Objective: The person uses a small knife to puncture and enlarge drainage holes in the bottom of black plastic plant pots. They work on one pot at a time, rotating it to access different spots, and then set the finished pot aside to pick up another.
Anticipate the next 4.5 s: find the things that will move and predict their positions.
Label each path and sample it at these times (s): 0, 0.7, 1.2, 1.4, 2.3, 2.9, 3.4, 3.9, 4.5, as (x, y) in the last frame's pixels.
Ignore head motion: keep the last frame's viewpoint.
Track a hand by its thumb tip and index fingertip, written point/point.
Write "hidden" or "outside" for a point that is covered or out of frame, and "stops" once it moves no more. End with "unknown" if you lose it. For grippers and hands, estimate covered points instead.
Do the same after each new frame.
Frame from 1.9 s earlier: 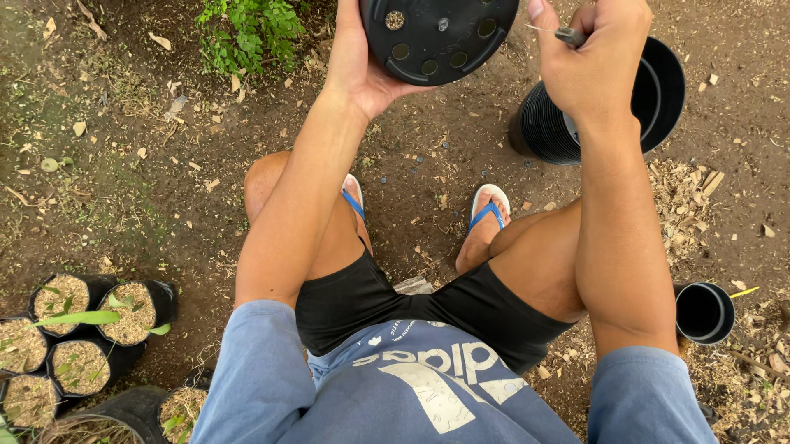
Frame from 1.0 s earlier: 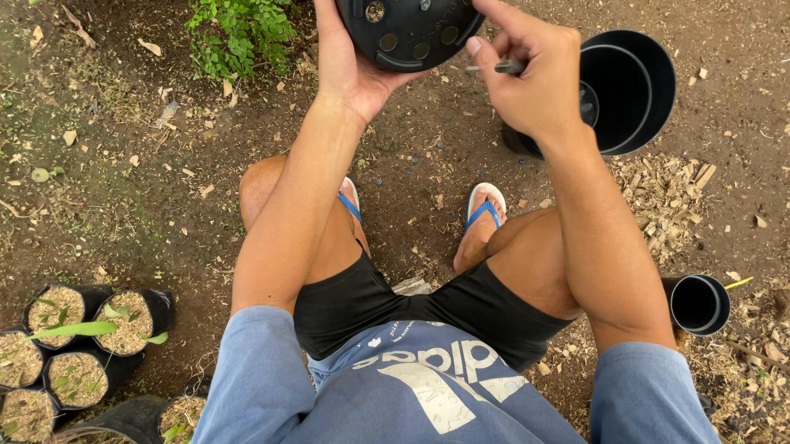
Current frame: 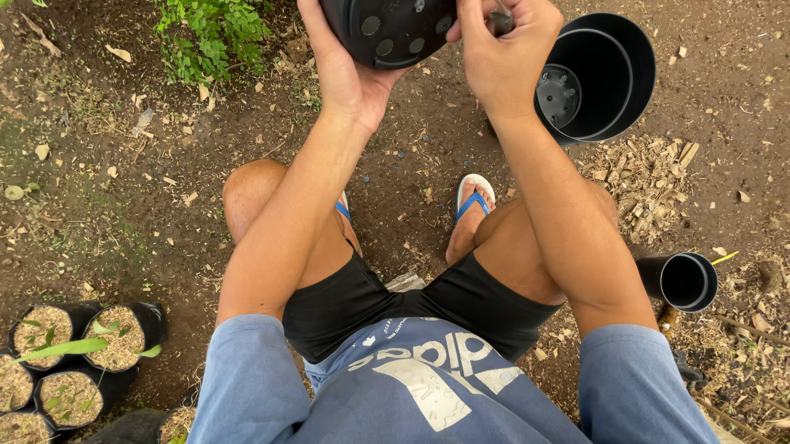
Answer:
small black-handled knife: (500, 21) (492, 22) (466, 55) (475, 55) (485, 43) (550, 13) (497, 30) (473, 57) (546, 23)
left hand: (301, 11)/outside (295, 12)/outside (293, 13)/outside (302, 15)/outside (295, 10)/outside (285, 6)/outside (297, 13)/outside (315, 22)/(375, 8) (302, 6)/outside
right hand: outside/(461, 19) outside/(454, 17) (469, 2)/(483, 35) (480, 11)/(493, 32) (465, 2)/(480, 33) outside/(522, 17) (459, 2)/(466, 24) (471, 10)/(489, 40) (498, 4)/(511, 15)

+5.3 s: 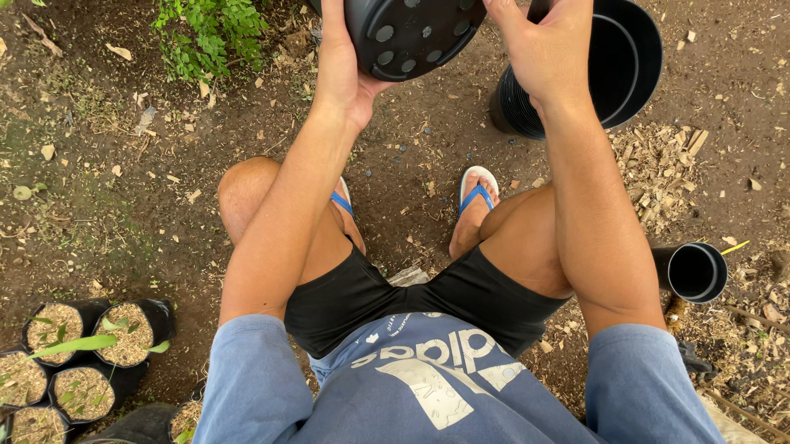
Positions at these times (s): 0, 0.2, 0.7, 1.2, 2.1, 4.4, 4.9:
black plastic plant pot: (407, 32) (407, 31) (411, 10) outside (203, 130) (198, 124) (198, 124)
small black-handled knife: (538, 10) (535, 10) (545, 1) outside (542, 24) hidden hidden
left hand: outside/(384, 4) outside/(383, 0) (431, 30)/outside outside (216, 154)/(164, 151) (411, 122)/(397, 70) (453, 129)/(446, 63)
right hand: outside/(503, 3) outside outside outside (495, 39)/outside unknown

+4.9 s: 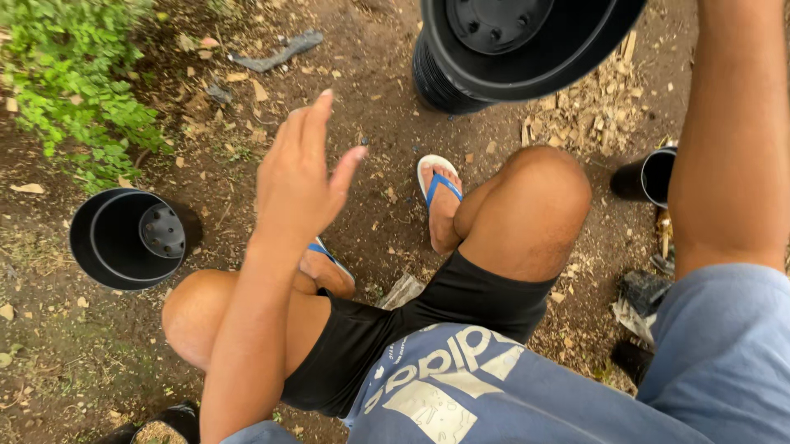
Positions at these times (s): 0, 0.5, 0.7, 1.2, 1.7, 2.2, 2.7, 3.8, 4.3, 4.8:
black plastic plant pot: hidden (351, 14) (280, 20) (239, 70) (239, 90) (201, 102) (193, 116) (170, 123) (139, 115) (120, 118)
small black-handled knife: hidden hidden outside (323, 79) (323, 99) (321, 145) (294, 143) (301, 166) (304, 178) (298, 195)
left hand: (360, 149)/(320, 91) (380, 130)/(386, 96) (248, 96)/(217, 85) (45, 86)/(89, 83) (49, 91)/(84, 94) (29, 108)/(56, 126) (44, 111)/(51, 121) (11, 122)/(20, 122) (2, 136)/(16, 137) outside/(2, 139)

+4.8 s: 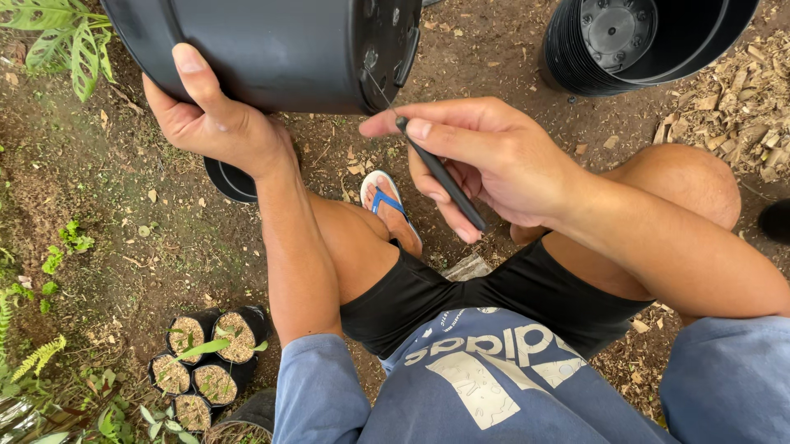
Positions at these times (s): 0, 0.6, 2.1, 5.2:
black plastic plant pot: (269, 49) (360, 67) (458, 144) hidden
small black-handled knife: (417, 146) (482, 33) (573, 134) (503, 250)
left hand: (179, 57)/(191, 51) (233, 9)/(259, 35) (462, 76)/(449, 76) unknown
right hand: (426, 117)/(372, 129) (491, 56)/(452, 22) (604, 142)/(523, 130) (515, 240)/(475, 225)

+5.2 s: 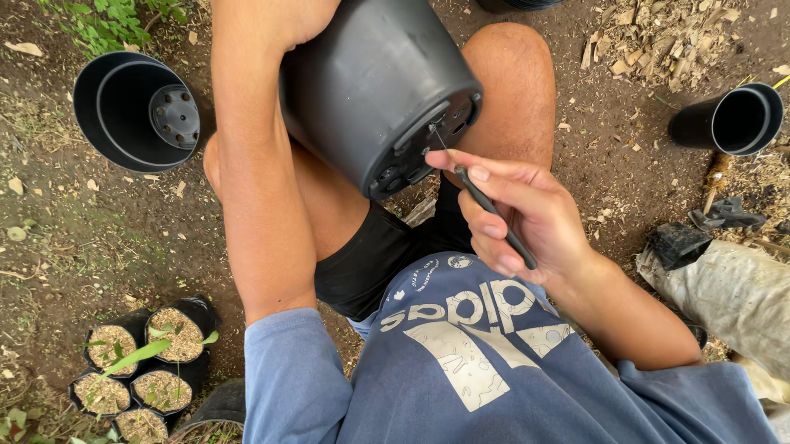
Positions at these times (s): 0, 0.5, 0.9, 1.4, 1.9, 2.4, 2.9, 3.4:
small black-handled knife: (469, 183) (523, 51) outside outside (397, 14) (378, 66) (402, 51) (397, 28)
right hand: (482, 169)/(435, 159) (459, 88)/(466, 41) outside (426, 6)/outside (419, 37)/outside (390, 66)/(351, 59) (413, 27)/(350, 56) (412, 55)/(390, 14)

